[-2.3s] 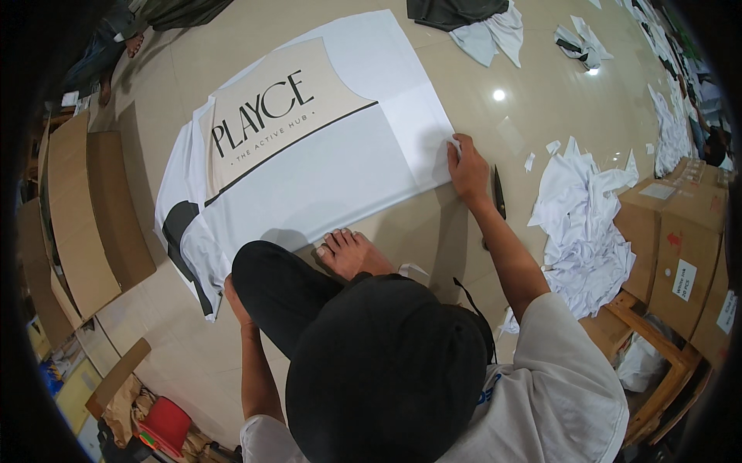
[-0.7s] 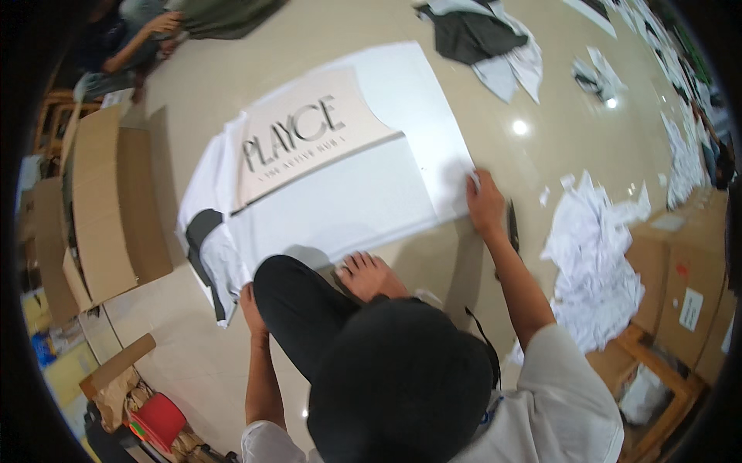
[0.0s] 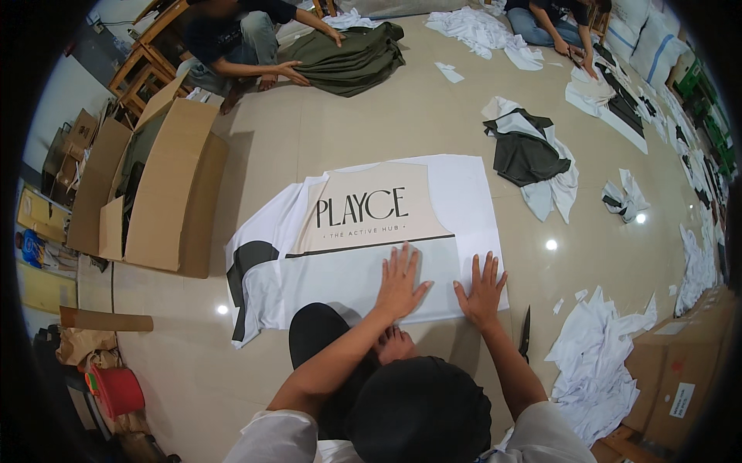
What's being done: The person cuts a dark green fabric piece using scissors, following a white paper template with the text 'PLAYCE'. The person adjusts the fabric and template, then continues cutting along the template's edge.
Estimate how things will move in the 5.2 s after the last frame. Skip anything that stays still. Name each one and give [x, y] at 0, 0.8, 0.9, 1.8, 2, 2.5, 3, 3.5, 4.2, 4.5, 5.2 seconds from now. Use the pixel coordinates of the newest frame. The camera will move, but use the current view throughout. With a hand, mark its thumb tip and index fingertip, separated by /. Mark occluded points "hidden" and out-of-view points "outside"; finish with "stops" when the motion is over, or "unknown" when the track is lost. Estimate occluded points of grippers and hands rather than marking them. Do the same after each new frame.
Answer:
black scissors: [525, 340] [525, 340] [525, 340] [524, 340] [523, 343] [507, 358] [473, 352] [469, 345] stops
right hand: [457, 284]/[479, 256] [455, 286]/[476, 261] [455, 286]/[477, 261] [516, 360]/[528, 352] [512, 368]/[525, 360] [497, 381]/[497, 381] [466, 368]/[470, 380] [461, 362]/[464, 375] stops

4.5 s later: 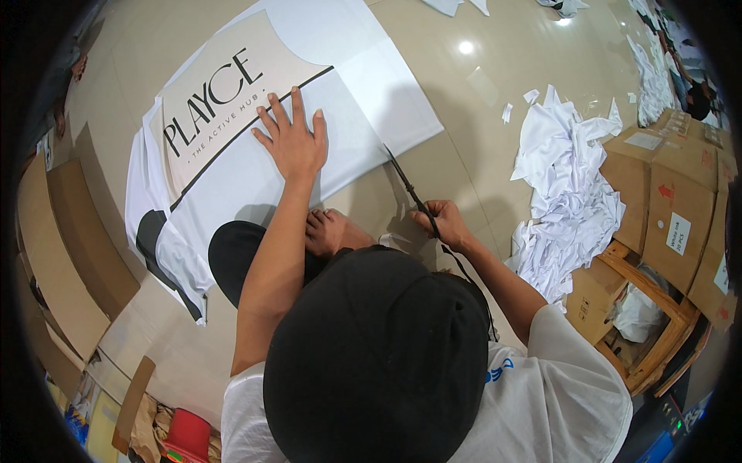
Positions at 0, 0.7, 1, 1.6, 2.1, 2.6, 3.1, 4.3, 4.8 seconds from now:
black scissors: [412, 191] [412, 191] [408, 183] [405, 179] [405, 179] [397, 166] [397, 167] [392, 156] [392, 156]
right hand: [412, 214]/[423, 225] [414, 215]/[425, 225] [410, 207]/[420, 218] [407, 205]/[417, 215] [408, 204]/[418, 214] [400, 192]/[413, 204] [400, 193]/[412, 204] [394, 181]/[403, 191] [395, 181]/[405, 191]

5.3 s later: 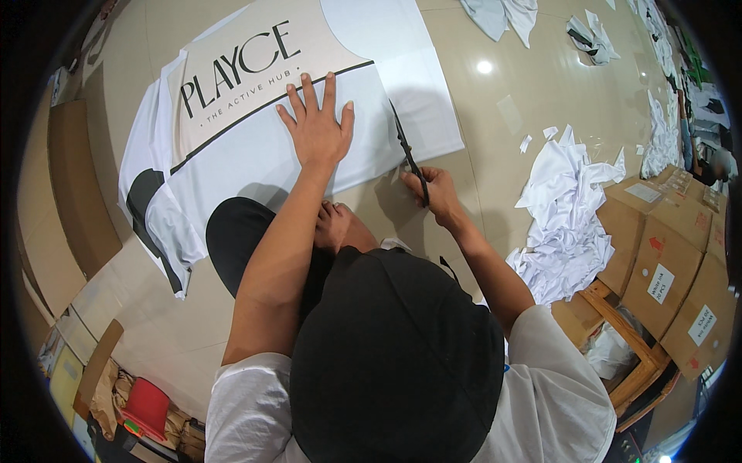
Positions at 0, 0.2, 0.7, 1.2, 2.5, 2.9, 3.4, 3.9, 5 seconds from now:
black scissors: [408, 150] [407, 150] [407, 148] [404, 140] [401, 130] [401, 130] [399, 118] [397, 116] [394, 109]
right hand: [404, 175]/[411, 188] [403, 176]/[410, 188] [402, 170]/[411, 185] [398, 163]/[409, 177] [397, 154]/[407, 167] [397, 155]/[408, 168] [393, 141]/[403, 155] [393, 142]/[401, 153] [390, 134]/[397, 145]

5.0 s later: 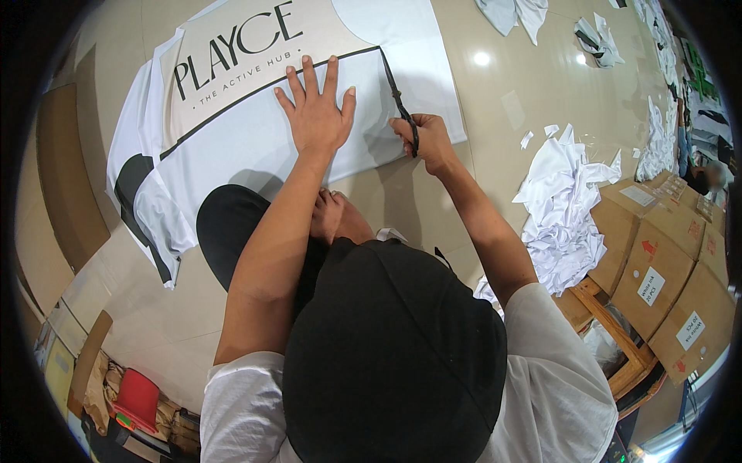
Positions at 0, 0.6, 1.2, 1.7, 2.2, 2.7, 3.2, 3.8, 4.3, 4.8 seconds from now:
black scissors: [397, 97] [397, 93] [406, 90] [425, 65] [425, 60] [427, 59] [427, 59] [425, 62] [425, 63] [413, 60]
right hand: [392, 122]/[397, 134] [391, 117]/[400, 130] [403, 110]/[413, 126] [441, 84]/[455, 92] [446, 78]/[457, 83] [449, 76]/[455, 83] [447, 78]/[457, 82] [444, 83]/[459, 87] [444, 83]/[454, 88] [432, 79]/[444, 85]

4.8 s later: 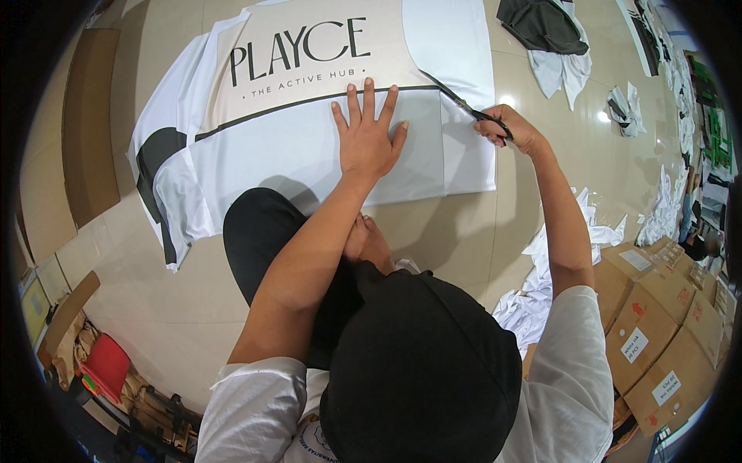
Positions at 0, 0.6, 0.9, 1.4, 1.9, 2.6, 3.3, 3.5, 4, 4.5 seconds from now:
black scissors: [463, 105] [459, 108] [458, 111] [456, 111] [455, 113] [449, 105] [445, 103] [444, 104] [441, 107] [439, 110]
right hand: [476, 127]/[485, 135] [470, 131]/[482, 141] [467, 135]/[477, 143] [464, 138]/[474, 146] [462, 140]/[472, 149] [453, 127]/[466, 140] [448, 128]/[461, 140] [446, 129]/[458, 142] [442, 132]/[453, 144] [437, 135]/[444, 146]

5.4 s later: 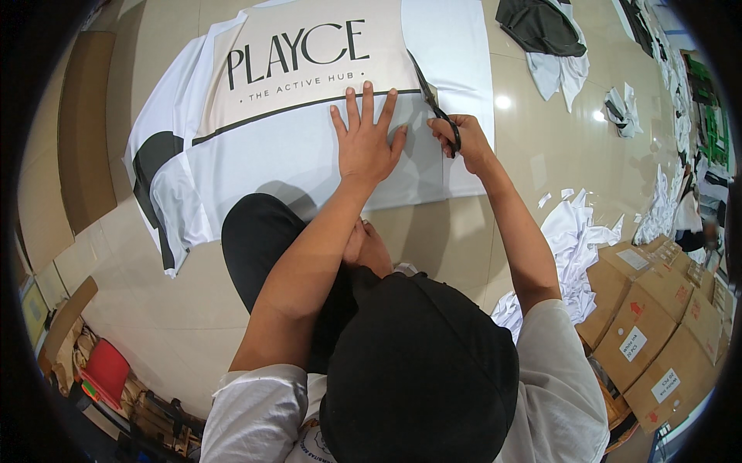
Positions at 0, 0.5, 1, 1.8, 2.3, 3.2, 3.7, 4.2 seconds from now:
black scissors: [434, 102] [431, 102] [428, 103] [422, 89] [420, 88] [416, 86] [414, 78] [412, 80]
right hand: [428, 121]/[438, 135] [426, 123]/[433, 135] [423, 125]/[430, 137] [415, 109]/[422, 123] [413, 109]/[419, 122] [407, 105]/[413, 118] [404, 94]/[410, 108] [402, 98]/[408, 109]

